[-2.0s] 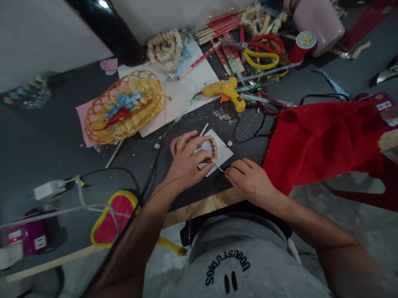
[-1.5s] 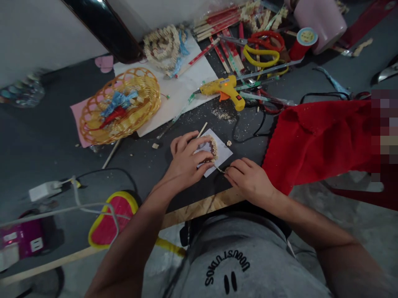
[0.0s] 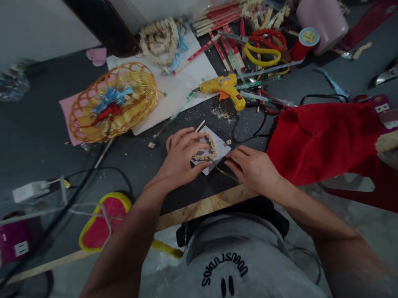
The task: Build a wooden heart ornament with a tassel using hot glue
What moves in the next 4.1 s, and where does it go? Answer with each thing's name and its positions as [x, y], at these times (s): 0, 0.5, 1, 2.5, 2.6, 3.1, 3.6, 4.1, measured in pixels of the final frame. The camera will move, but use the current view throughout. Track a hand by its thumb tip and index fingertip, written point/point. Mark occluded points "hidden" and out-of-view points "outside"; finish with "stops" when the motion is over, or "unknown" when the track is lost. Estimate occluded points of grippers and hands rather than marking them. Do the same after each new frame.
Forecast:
pale green tassel: [226, 173] [221, 161] [215, 157] [212, 156] [211, 157] [212, 157] [212, 157] [218, 163]
left hand: [210, 161]/[208, 149] [202, 162]/[197, 129] [199, 162]/[197, 137] [200, 158]/[202, 157] [199, 157]/[202, 158] [198, 158]/[203, 158] [201, 159]/[205, 158] [202, 157]/[206, 157]
right hand: [227, 161]/[227, 162] [218, 164]/[225, 162] [215, 159]/[217, 159] [212, 157]/[215, 159] [212, 157]/[215, 160] [211, 158]/[216, 160] [212, 160]/[210, 163] [215, 167]/[214, 169]

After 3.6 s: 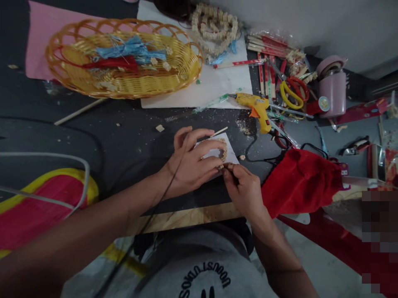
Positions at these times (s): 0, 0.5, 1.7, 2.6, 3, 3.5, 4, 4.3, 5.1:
wooden bead heart: [220, 151] [221, 151] [222, 150] [221, 150] [221, 149] [221, 150] [220, 150] [217, 151] [205, 161]
pale green tassel: [226, 167] [228, 174] [228, 172] [226, 163] [225, 164] [225, 164] [225, 165] [229, 166] [236, 186]
left hand: [216, 165]/[219, 166] [218, 165]/[220, 165] [220, 161]/[219, 160] [211, 161]/[215, 160] [211, 162]/[215, 162] [212, 160]/[217, 160] [214, 163]/[216, 159] [201, 153]/[207, 151] [208, 202]/[216, 184]
right hand: [226, 171]/[221, 172] [225, 177]/[221, 179] [229, 174]/[228, 176] [225, 166]/[224, 167] [224, 164]/[223, 166] [223, 163]/[224, 168] [223, 165]/[224, 169] [226, 170]/[226, 172] [250, 180]/[244, 178]

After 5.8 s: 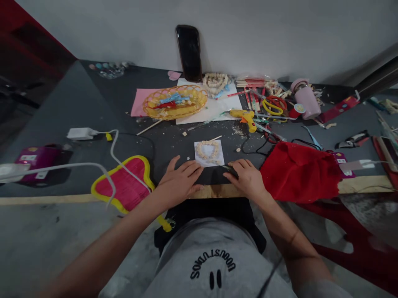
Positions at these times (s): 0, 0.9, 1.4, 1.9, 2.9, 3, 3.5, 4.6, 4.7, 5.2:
small white paper square: [209, 153] [204, 143] stops
pale green tassel: [226, 167] [223, 166] [220, 159] [221, 163] [220, 163] [220, 163] [215, 167] [248, 153] [251, 153] [241, 160]
small wooden bead piece: hidden hidden [215, 163] [215, 166] [214, 165] [215, 165] [208, 168] [174, 133] stops
small wooden bead piece: [238, 150] [238, 150] [238, 150] [238, 150] [238, 150] [238, 150] [238, 150] hidden hidden [204, 160]
left hand: [201, 182]/[204, 171] [209, 163]/[209, 162] [212, 164]/[212, 164] [213, 166]/[216, 166] [211, 166]/[215, 166] [211, 166]/[215, 166] [213, 170]/[208, 172] [232, 152]/[237, 150] [236, 150]/[239, 151] [205, 160]/[205, 159]
right hand: [226, 173]/[228, 166] [227, 158]/[223, 161] [218, 166]/[215, 161] [219, 165]/[217, 169] [220, 168]/[217, 173] [219, 167]/[217, 173] [213, 171]/[211, 174] [245, 155]/[242, 156] [247, 155]/[245, 156] [238, 163]/[234, 164]

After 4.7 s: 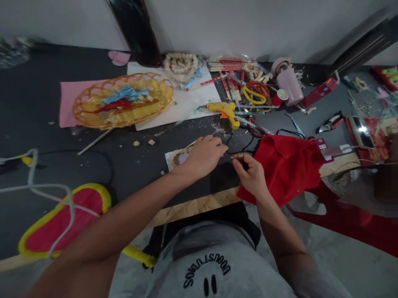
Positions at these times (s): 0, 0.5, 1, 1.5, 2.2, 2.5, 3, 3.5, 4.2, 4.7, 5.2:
wooden bead heart: [178, 158] [178, 158] [186, 160] [188, 160] [185, 160] [185, 160] [185, 160] [188, 159] [189, 159] [182, 160] [182, 160]
pale green tassel: [238, 157] [227, 167] [220, 171] [219, 171] [204, 178] [196, 173] [212, 169] [214, 170] [215, 169] [205, 173] [196, 174]
small wooden bead piece: hidden [183, 174] hidden hidden hidden hidden hidden hidden [221, 152] stops
left hand: [220, 153]/[224, 153] [184, 174]/[185, 171] [186, 173]/[188, 170] [185, 172]/[187, 170] [174, 189]/[181, 181] [176, 194]/[184, 183] [175, 190]/[180, 186] [187, 172]/[187, 171] [189, 163]/[192, 160] [193, 174]/[197, 172] [188, 176]/[193, 171]
right hand: [234, 160]/[231, 160] [225, 172]/[221, 173] [219, 174]/[215, 177] [219, 176]/[215, 178] [204, 182]/[203, 186] [195, 175]/[195, 176] [208, 172]/[208, 171] [210, 173]/[209, 173] [213, 172]/[210, 174] [203, 177]/[201, 178] [192, 178]/[189, 179]

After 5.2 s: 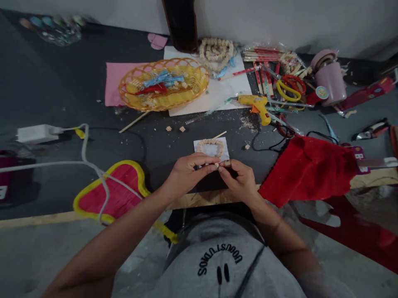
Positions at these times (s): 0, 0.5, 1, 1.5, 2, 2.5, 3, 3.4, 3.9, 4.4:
pale green tassel: [224, 165] [224, 166] [217, 171] [224, 170] [221, 168] [219, 166] [218, 165] [219, 166] stops
left hand: [217, 166]/[220, 162] [211, 168]/[222, 166] [208, 174]/[211, 173] [211, 162]/[209, 163] [211, 160]/[209, 162] [208, 158]/[210, 158] [206, 160]/[208, 159] [200, 165]/[209, 164] [197, 165]/[210, 163] [197, 167]/[211, 162]
right hand: [220, 169]/[216, 168] [218, 169]/[216, 175] [215, 175]/[211, 177] [224, 176]/[220, 172] [224, 171]/[217, 166] [221, 169]/[215, 165] [219, 170]/[213, 165] [220, 170]/[214, 166] [222, 165]/[220, 166] [221, 164]/[220, 166]

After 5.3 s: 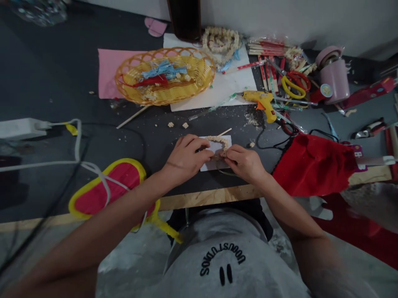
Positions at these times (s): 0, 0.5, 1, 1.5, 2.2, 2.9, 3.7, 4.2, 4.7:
pale green tassel: [226, 170] [224, 171] [224, 171] [228, 173] [226, 184] [226, 182] [225, 180] [225, 172] [223, 173]
left hand: [207, 155]/[211, 156] [208, 160]/[215, 159] [212, 156]/[214, 155] [217, 157]/[216, 158] [213, 156]/[218, 154] [207, 154]/[209, 153] [207, 155]/[211, 155] [211, 158]/[211, 155] [208, 158]/[218, 160]
right hand: [225, 157]/[221, 159] [227, 159]/[220, 158] [228, 159]/[219, 158] [223, 172]/[229, 168] [230, 160]/[224, 158] [223, 157]/[221, 157] [225, 158]/[221, 154] [222, 174]/[223, 174] [222, 173]/[223, 176]

